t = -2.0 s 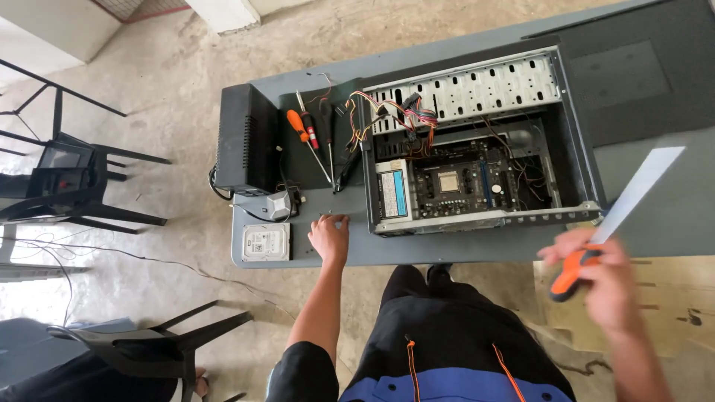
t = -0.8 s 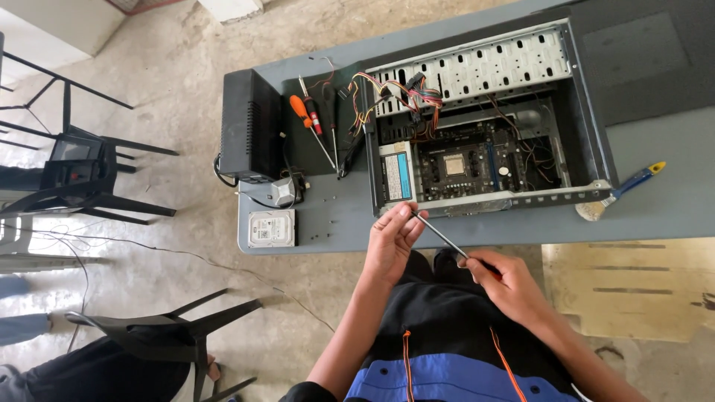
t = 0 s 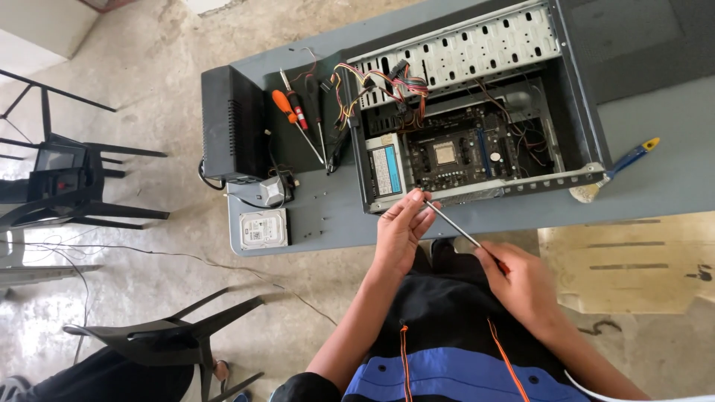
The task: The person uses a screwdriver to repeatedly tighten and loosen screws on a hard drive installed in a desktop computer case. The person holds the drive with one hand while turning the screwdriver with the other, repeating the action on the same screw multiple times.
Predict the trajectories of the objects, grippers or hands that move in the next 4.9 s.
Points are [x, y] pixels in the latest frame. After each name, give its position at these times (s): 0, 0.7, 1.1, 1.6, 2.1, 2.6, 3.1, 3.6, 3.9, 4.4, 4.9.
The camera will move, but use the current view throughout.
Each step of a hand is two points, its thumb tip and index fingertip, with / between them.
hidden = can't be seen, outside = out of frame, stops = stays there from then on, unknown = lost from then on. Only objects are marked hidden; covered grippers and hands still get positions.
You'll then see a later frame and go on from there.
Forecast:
long screwdriver with orange and black handle: [471, 240] [466, 242] [485, 239] [494, 232] [460, 232] stops
open desktop computer case: [469, 115] [469, 115] [469, 115] [466, 99] [466, 96] [473, 90] [475, 94] stops
metal power supply unit with blue label: [384, 169] [384, 169] [384, 169] [384, 147] [389, 133] [402, 140] [398, 152] stops
small dark screw: [426, 201] [421, 193] [450, 195] [463, 185] [420, 185] [420, 182] [422, 184] [420, 185] [421, 183] stops
left hand: [419, 195]/[421, 189] [405, 198]/[418, 181] [403, 176]/[395, 139] [401, 158]/[388, 122] [418, 135]/[381, 96] [412, 126]/[394, 93] [413, 124]/[395, 99] [404, 114]/[395, 102] [409, 113]/[400, 110] [412, 105]/[399, 117] [433, 116]/[401, 106]
right hand: [475, 251]/[477, 247] [479, 254]/[465, 262] [496, 249]/[485, 255] [502, 242]/[491, 246] [463, 239]/[465, 260] [461, 240]/[463, 260] [464, 241]/[467, 261] [465, 241]/[466, 260] [463, 240]/[467, 260] [469, 244]/[465, 255] [470, 245]/[468, 258]

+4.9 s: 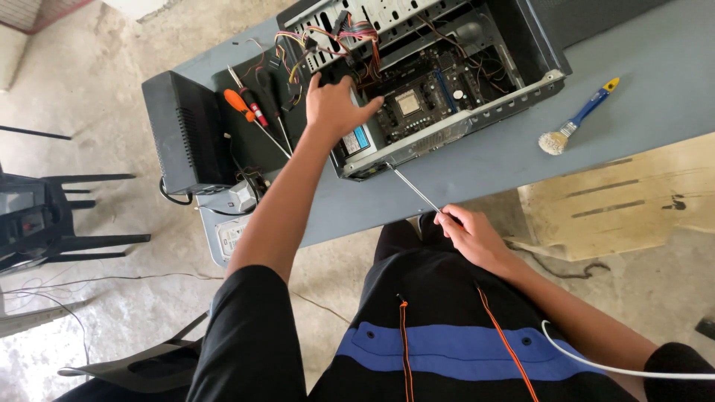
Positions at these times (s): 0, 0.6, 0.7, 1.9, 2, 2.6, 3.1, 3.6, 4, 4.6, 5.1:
left hand: [383, 95]/[351, 89] [360, 101]/[353, 104] [359, 102]/[354, 104] [385, 88]/[360, 100] [390, 91]/[363, 98] [385, 89]/[369, 96] [380, 132]/[366, 95] [382, 127]/[366, 94] [382, 117]/[364, 88] [382, 119]/[365, 90] [378, 116]/[358, 95]

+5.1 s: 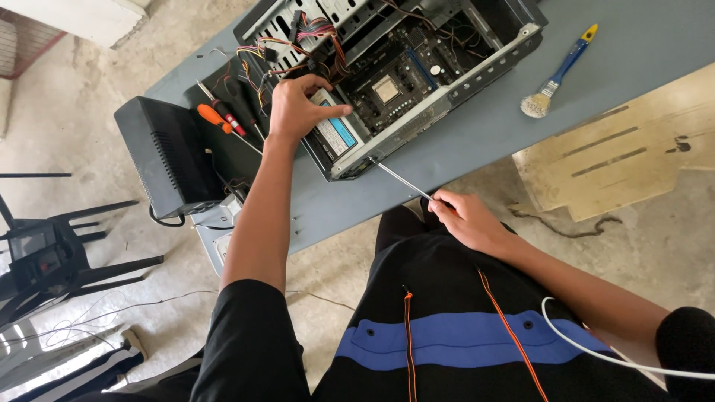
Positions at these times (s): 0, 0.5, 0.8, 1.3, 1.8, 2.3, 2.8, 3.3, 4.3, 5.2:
metal power supply unit with blue label: [334, 126] [337, 137] [339, 137] [339, 138] [341, 137] [342, 138] [341, 138] [338, 134] [341, 137] [344, 137]
left hand: [352, 110]/[328, 91] [355, 110]/[317, 83] [345, 110]/[318, 95] [337, 104]/[320, 92] [342, 102]/[326, 89] [343, 105]/[327, 89] [339, 97]/[327, 89] [346, 92]/[328, 92] [350, 86]/[326, 101] [341, 94]/[329, 94]
right hand: [433, 205]/[434, 210] [438, 205]/[438, 209] [438, 205]/[437, 208] [439, 205]/[437, 209] [441, 205]/[441, 212] [439, 204]/[441, 210] [438, 205]/[439, 211] [435, 204]/[435, 206] [429, 202]/[428, 215] [422, 233]/[426, 221]

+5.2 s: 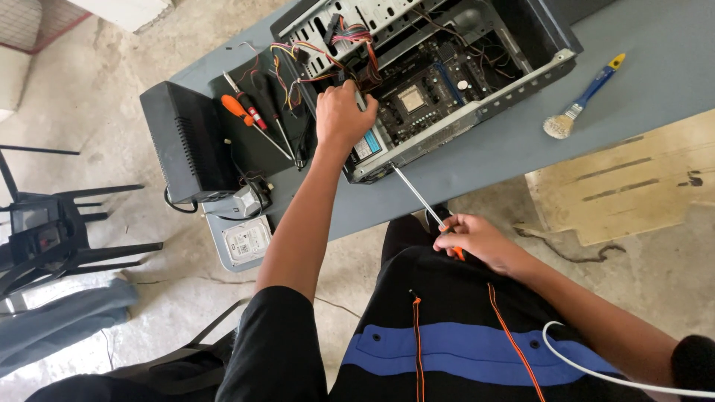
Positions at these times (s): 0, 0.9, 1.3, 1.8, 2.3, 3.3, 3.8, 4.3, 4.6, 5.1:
long screwdriver with orange and black handle: [431, 212] [446, 213] [446, 212] [445, 214] [447, 214] [445, 215] [446, 218] [446, 219] [447, 217] [441, 221]
left hand: [369, 98]/[356, 97] [372, 94]/[360, 105] [369, 96]/[359, 107] [369, 97]/[360, 108] [369, 99]/[361, 111] [369, 99]/[362, 109] [369, 99]/[360, 110] stops
right hand: [436, 242]/[440, 230] [464, 230]/[463, 243] [474, 222]/[457, 248] [463, 225]/[456, 241] [457, 241]/[466, 242] [466, 225]/[454, 248] [465, 229]/[451, 237] [463, 229]/[456, 255] [459, 233]/[461, 251] [457, 230]/[451, 254]

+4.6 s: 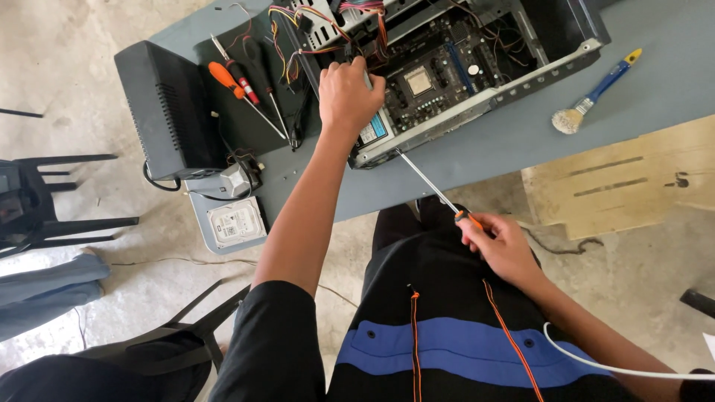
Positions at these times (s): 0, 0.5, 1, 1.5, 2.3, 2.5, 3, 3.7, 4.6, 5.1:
long screwdriver with orange and black handle: [449, 204] [442, 208] [448, 204] [447, 204] [442, 208] [442, 208] [443, 204] [442, 206] [456, 208] [410, 190]
metal power supply unit with blue label: [372, 126] [371, 128] [372, 128] [372, 128] [371, 128] [371, 129] [370, 128] [371, 126] [337, 153] [337, 153]
left hand: [371, 76]/[361, 88] [369, 76]/[361, 88] [371, 78]/[362, 88] [372, 76]/[362, 88] [369, 78]/[360, 88] [369, 78]/[360, 90] [369, 76]/[360, 88] [370, 76]/[361, 87] [294, 199]/[300, 195] [282, 208]/[274, 200]
right hand: [460, 221]/[460, 239] [459, 218]/[451, 242] [463, 222]/[463, 239] [459, 223]/[459, 228] [459, 216]/[447, 240] [449, 233]/[454, 233] [453, 226]/[460, 228] [460, 213]/[453, 243] [474, 222]/[474, 206] [430, 195]/[426, 181]

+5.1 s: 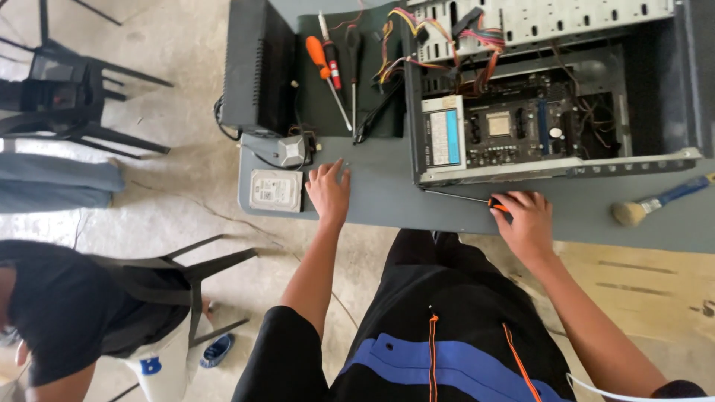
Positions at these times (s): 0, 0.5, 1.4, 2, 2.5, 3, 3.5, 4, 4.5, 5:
long screwdriver with orange and black handle: [475, 200] [480, 210] [473, 250] [474, 256] [477, 257] [485, 251] [489, 239] [481, 235] [475, 228] [477, 227]
metal power supply unit with blue label: [444, 136] [444, 136] [444, 136] [444, 136] [444, 136] [444, 136] [451, 122] [454, 120] [454, 115] [462, 109]
small dark screw: hidden hidden [420, 211] [419, 211] [429, 205] [439, 194] [446, 179] [441, 175] [443, 167] [450, 164]
left hand: [346, 172]/[341, 163] [350, 163]/[348, 161] [409, 206]/[415, 205] [413, 206]/[416, 205] [424, 200]/[430, 194] [436, 117]/[428, 115] [473, 95]/[439, 97] [474, 91]/[442, 98] [475, 78]/[441, 88] [483, 71]/[448, 83]
right hand: [494, 212]/[495, 197] [497, 221]/[497, 207] [485, 270]/[482, 255] [492, 282]/[485, 264] [493, 279]/[486, 262] [501, 274]/[496, 257] [502, 263]/[494, 246] [492, 257]/[485, 238] [488, 254]/[480, 237] [482, 255]/[480, 238]

